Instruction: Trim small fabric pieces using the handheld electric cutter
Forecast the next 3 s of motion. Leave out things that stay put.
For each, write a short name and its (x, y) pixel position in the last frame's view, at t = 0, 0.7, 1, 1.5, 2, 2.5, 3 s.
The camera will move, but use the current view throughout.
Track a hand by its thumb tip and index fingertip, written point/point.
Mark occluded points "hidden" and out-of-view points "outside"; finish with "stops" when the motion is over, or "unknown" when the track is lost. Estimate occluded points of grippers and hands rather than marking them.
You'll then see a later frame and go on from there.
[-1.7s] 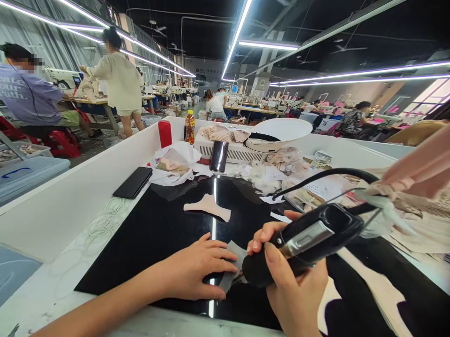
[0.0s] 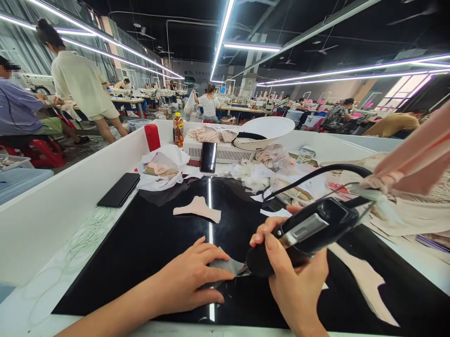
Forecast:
black handheld electric cutter: (308, 231) (319, 235) (333, 236) (325, 234) (320, 213) (331, 210) (331, 210)
small sheer fabric piece: (224, 269) (225, 268) (225, 268) (225, 268) (225, 268) (217, 263) (204, 239)
left hand: (222, 307)/(237, 280) (221, 304)/(236, 281) (220, 305)/(237, 282) (217, 279)/(232, 264) (210, 260)/(212, 262) (213, 253)/(213, 257) (202, 234)/(203, 223)
right hand: (264, 230)/(289, 212) (276, 227)/(298, 212) (290, 225)/(314, 212) (285, 224)/(307, 209) (285, 219)/(308, 205) (228, 246)/(221, 231) (212, 235)/(214, 242)

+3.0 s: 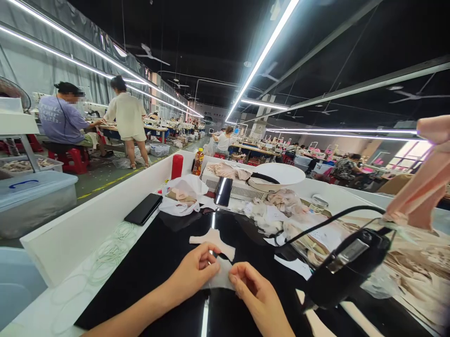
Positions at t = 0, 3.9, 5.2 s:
left hand: (219, 268)/(220, 257) (234, 316)/(250, 328) outside
right hand: (230, 272)/(229, 281) outside outside

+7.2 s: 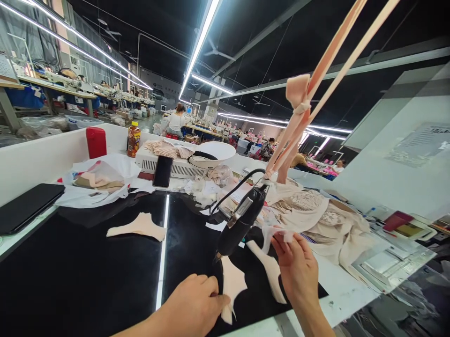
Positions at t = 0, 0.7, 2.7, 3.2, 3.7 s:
small sheer fabric piece: (274, 235) (220, 320) (149, 317) (148, 319) (157, 301)
left hand: (214, 307)/(225, 304) (225, 303)/(219, 302) (155, 288)/(153, 288) (155, 282)/(156, 285) (157, 270)/(160, 267)
right hand: (287, 234)/(285, 236) (241, 294)/(232, 307) unknown

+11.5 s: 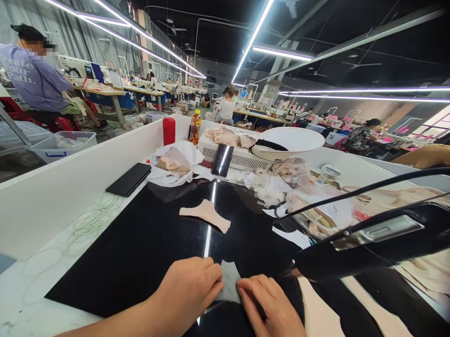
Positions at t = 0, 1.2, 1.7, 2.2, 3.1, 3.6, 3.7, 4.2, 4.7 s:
black handheld electric cutter: (380, 242) (380, 242) (380, 242) (353, 239) (306, 232) (305, 229) (300, 231) (299, 231) (293, 228)
small sheer fabric piece: (229, 283) (231, 278) (233, 279) (242, 295) stops
left hand: (219, 281)/(214, 287) (239, 300)/(237, 284) (238, 312)/(236, 285) (244, 334)/(232, 295) outside/(234, 289) (244, 336)/(234, 292) stops

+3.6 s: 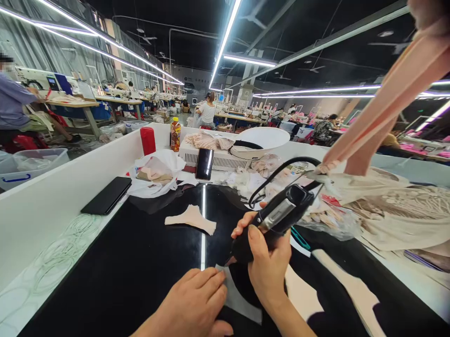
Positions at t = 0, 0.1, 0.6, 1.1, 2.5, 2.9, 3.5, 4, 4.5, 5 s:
black handheld electric cutter: (273, 221) (269, 223) (268, 223) (264, 221) (339, 266) (343, 272) (350, 270) (341, 267) (351, 277) (342, 265)
small sheer fabric piece: (233, 295) (233, 295) (233, 295) (233, 295) (246, 302) (249, 296) stops
left hand: (238, 335)/(226, 293) (238, 335)/(226, 293) (239, 333)/(225, 293) (239, 333)/(225, 291) (232, 315)/(235, 297) (253, 321)/(255, 307) (257, 336)/(261, 315) outside/(261, 311) outside/(262, 311) (218, 315)/(233, 296)
right hand: (246, 222)/(260, 211) (243, 223)/(255, 214) (243, 225)/(251, 223) (238, 222)/(249, 212) (300, 263)/(307, 258) (298, 267)/(302, 251) (305, 270)/(307, 256) (296, 264)/(301, 254) (305, 273)/(314, 255) (294, 268)/(305, 254)

